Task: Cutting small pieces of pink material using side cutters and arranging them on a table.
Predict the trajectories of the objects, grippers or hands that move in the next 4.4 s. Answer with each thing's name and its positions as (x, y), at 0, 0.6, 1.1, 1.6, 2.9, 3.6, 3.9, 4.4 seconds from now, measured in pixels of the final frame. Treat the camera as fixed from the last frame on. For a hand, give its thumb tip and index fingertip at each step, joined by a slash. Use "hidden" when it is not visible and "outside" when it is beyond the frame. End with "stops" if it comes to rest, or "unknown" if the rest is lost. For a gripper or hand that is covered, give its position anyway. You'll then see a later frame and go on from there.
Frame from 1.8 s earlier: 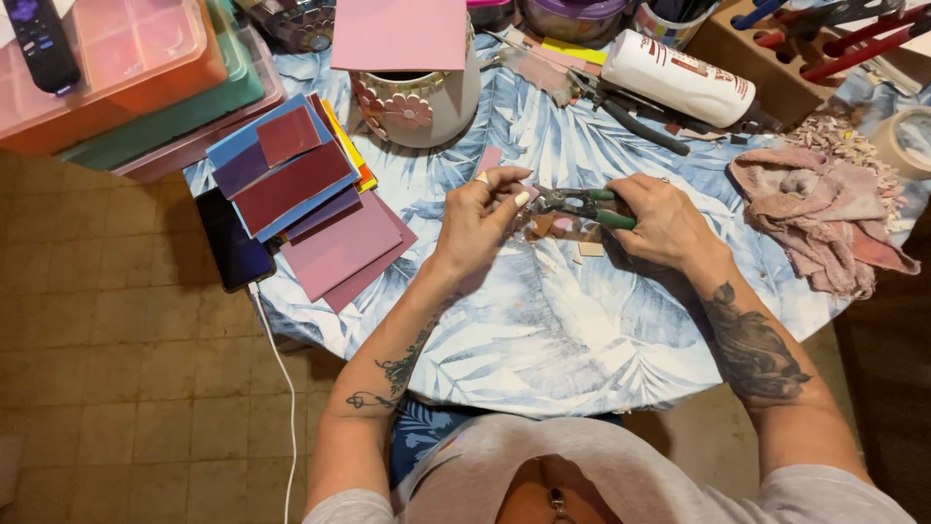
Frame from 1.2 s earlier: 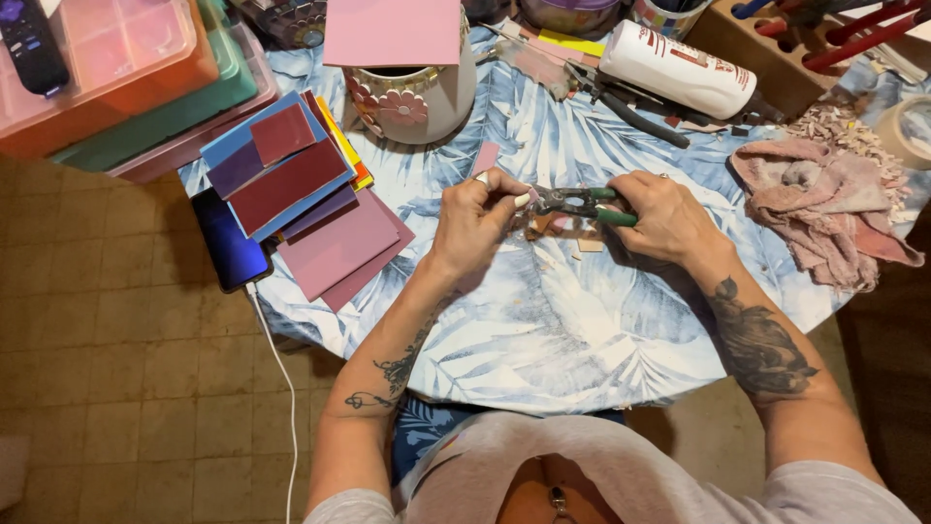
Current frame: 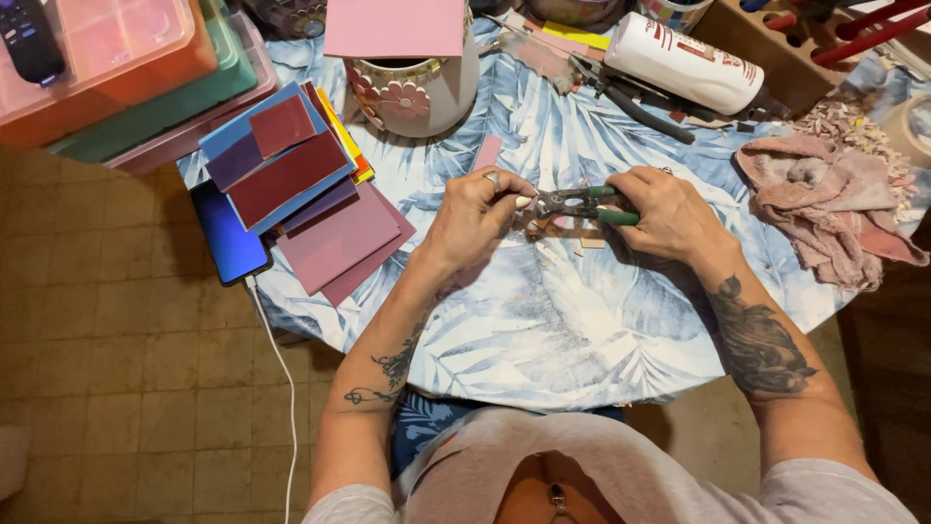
left hand: (521, 199)/(530, 195) (527, 189)/(523, 178) (526, 190)/(524, 176) (529, 197)/(530, 183) (529, 193)/(524, 189) (521, 183)/(520, 200) stops

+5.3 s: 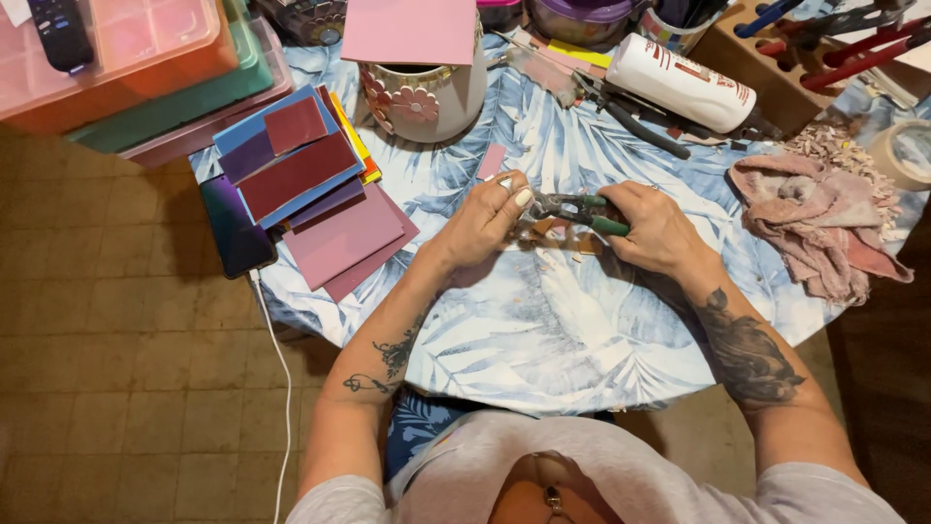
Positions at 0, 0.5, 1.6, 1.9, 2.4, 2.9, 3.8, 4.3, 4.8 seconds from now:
right hand: (601, 227)/(597, 197) (596, 228)/(597, 206) (598, 225)/(598, 198) (596, 224)/(600, 199) (602, 221)/(611, 213) (600, 230)/(602, 197) (597, 224)/(613, 215) (602, 229)/(604, 197) (599, 225)/(611, 213)

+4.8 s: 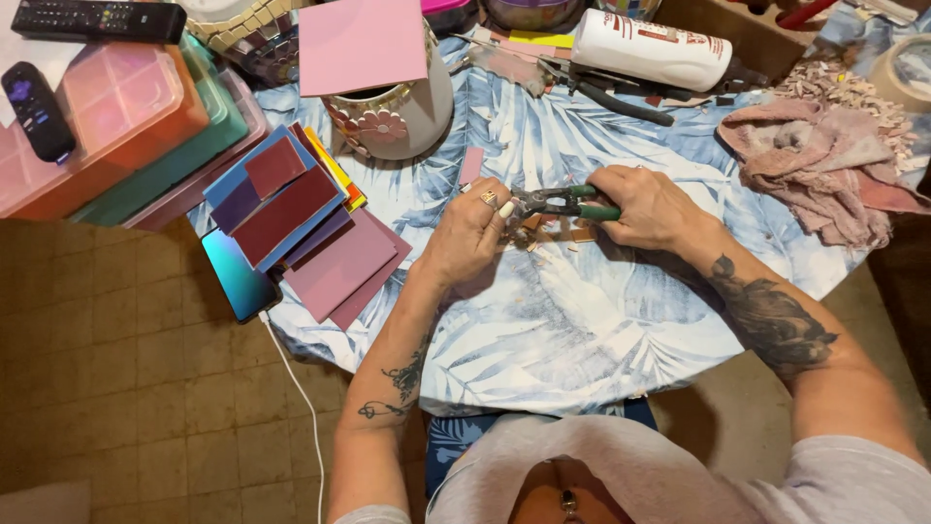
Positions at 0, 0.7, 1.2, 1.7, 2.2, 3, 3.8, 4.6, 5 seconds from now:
green-handled side cutters: (563, 202) (561, 202) (564, 205) (575, 176) (583, 190) (577, 203) (576, 190) (563, 206) (565, 207)
small pink tile piece: (514, 205) (512, 206) (514, 208) (522, 211) (544, 225) (549, 220) (523, 200) (508, 201) (511, 206)
left hand: (510, 205)/(506, 219) (508, 209)/(504, 221) (508, 210)/(506, 222) (515, 209)/(514, 226) (537, 226)/(540, 243) (540, 217)/(546, 247) (522, 203)/(522, 225) (502, 196)/(499, 215) (504, 199)/(502, 219)
right hand: (587, 213)/(598, 198) (590, 215)/(584, 187) (585, 211)/(603, 206) (576, 206)/(580, 182) (545, 231)/(556, 213) (546, 235)/(556, 217) (571, 213)/(570, 192) (590, 226)/(576, 190) (588, 222)/(588, 199)

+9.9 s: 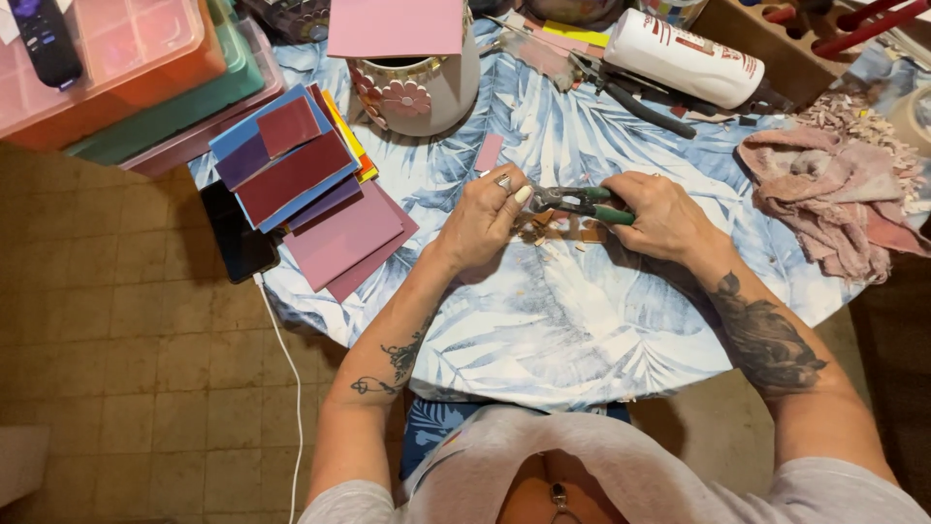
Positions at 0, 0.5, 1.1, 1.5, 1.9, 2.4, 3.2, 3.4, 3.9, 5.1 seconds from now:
small pink tile piece: (531, 195) (532, 196) (525, 184) (518, 181) (523, 181) (536, 197) (533, 188) stops
left hand: (525, 187)/(519, 207) (526, 190)/(522, 208) (513, 175)/(515, 199) (507, 175)/(515, 192) (510, 176)/(516, 196) (531, 199)/(526, 209) (525, 185)/(527, 204) stops
right hand: (600, 218)/(601, 194) (602, 214)/(601, 198) (606, 222)/(597, 189) (595, 222)/(589, 193) (598, 221)/(592, 191) (613, 210)/(620, 191) (610, 219)/(604, 183) (604, 216)/(605, 191) (603, 207)/(613, 200) (603, 216)/(599, 190)

